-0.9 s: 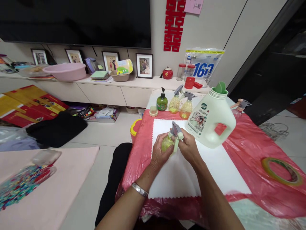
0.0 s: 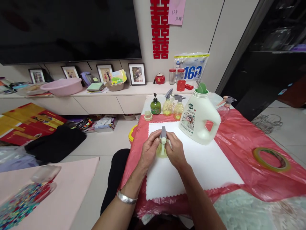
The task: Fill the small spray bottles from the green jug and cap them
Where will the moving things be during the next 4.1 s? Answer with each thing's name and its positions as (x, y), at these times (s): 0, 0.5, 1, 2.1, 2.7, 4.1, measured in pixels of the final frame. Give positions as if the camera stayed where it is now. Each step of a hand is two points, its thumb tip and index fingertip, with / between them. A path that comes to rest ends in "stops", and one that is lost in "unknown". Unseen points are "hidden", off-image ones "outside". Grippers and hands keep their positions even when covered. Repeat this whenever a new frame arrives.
right hand: (166, 140)/(161, 133) (161, 148)/(163, 134) (159, 150)/(163, 137) (160, 150)/(165, 136) (160, 152)/(167, 136) (168, 150)/(167, 139)

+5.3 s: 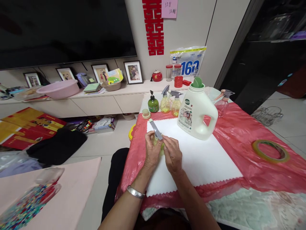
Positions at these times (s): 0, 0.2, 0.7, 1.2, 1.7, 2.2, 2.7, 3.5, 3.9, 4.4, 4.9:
round yellow spray bottle: (160, 146) (161, 146) (161, 147) (161, 145) (162, 146) (162, 147) (164, 144) (170, 146) (178, 152) (180, 154) (240, 141)
grey and green trigger spray head: (156, 130) (157, 130) (157, 129) (158, 130) (157, 130) (158, 130) (158, 129) (179, 128) (188, 126) (196, 140) (271, 128)
left hand: (162, 137)/(156, 134) (162, 137)/(157, 134) (159, 136)/(160, 134) (161, 139)/(156, 133) (161, 137)/(157, 134) (161, 137)/(158, 134) (160, 139)/(160, 134) (160, 142)/(163, 137) (170, 152)/(175, 141) (184, 163)/(168, 144) (163, 147)/(164, 142)
right hand: (166, 147)/(161, 139) (166, 146)/(163, 137) (167, 147)/(168, 134) (165, 146)/(167, 133) (166, 147)/(167, 134) (167, 147)/(167, 135) (163, 148)/(165, 134) (168, 151)/(172, 136) (176, 158)/(182, 134) (178, 164)/(186, 142) (232, 143)/(247, 131)

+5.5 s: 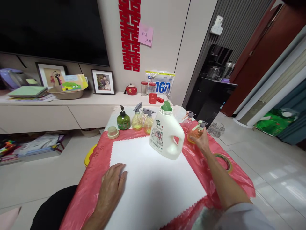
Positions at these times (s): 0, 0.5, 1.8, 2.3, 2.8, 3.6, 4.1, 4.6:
ribbed yellow spray bottle: (148, 124) (148, 124) (138, 130) (138, 158) (139, 158) (148, 171) stops
grey and green trigger spray head: (148, 112) (148, 112) (137, 110) (131, 140) (133, 145) (149, 156) (150, 159) (149, 160)
left hand: (124, 172)/(124, 166) (122, 174)/(124, 169) (132, 111)/(132, 109) (134, 141)/(128, 128) (148, 163)/(135, 147) (157, 175)/(153, 162) (158, 178)/(154, 164) (157, 178)/(151, 163)
right hand: (190, 135)/(201, 126) (192, 137)/(199, 130) (205, 146)/(206, 137) (180, 156)/(179, 151) (151, 166)/(148, 153) (150, 167)/(154, 160) (150, 167)/(155, 152) (151, 167)/(154, 151)

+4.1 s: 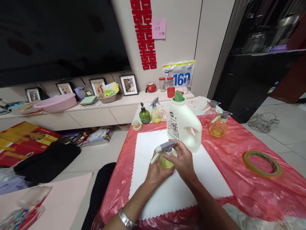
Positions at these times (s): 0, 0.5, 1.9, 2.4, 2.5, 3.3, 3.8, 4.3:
ribbed yellow spray bottle: (167, 160) (166, 161) (161, 154) (160, 160) (160, 160) (162, 156) (167, 154) (180, 149)
grey and green trigger spray head: (164, 148) (164, 149) (152, 134) (151, 137) (150, 137) (146, 137) (116, 123) (144, 131)
left hand: (174, 166)/(170, 154) (173, 167)/(168, 153) (164, 161)/(159, 146) (151, 146)/(153, 139) (151, 147)/(152, 140) (152, 146)/(152, 138) (124, 127)/(122, 127) (151, 133)/(147, 135)
right hand: (164, 155)/(169, 143) (164, 155)/(168, 141) (159, 170)/(160, 141) (159, 176)/(159, 143) (159, 177)/(158, 143) (161, 171)/(161, 140) (169, 168)/(167, 140) (180, 162)/(179, 134)

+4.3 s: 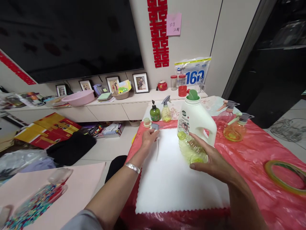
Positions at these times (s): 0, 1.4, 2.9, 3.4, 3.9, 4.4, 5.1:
ribbed yellow spray bottle: (191, 149) (170, 150) (177, 142) (173, 140) stops
large pale green jug: (197, 123) (195, 127) (235, 155) (229, 153) (228, 150) (228, 149) (230, 146)
left hand: (161, 131)/(157, 133) (176, 160)/(166, 143) (180, 156)/(173, 138) (175, 151)/(169, 136) stops
right hand: (190, 162)/(191, 134) (203, 137)/(207, 133) (256, 155)/(261, 152) (247, 143)/(245, 141) (242, 136)/(234, 134) (238, 132)/(231, 132) (242, 131)/(230, 129)

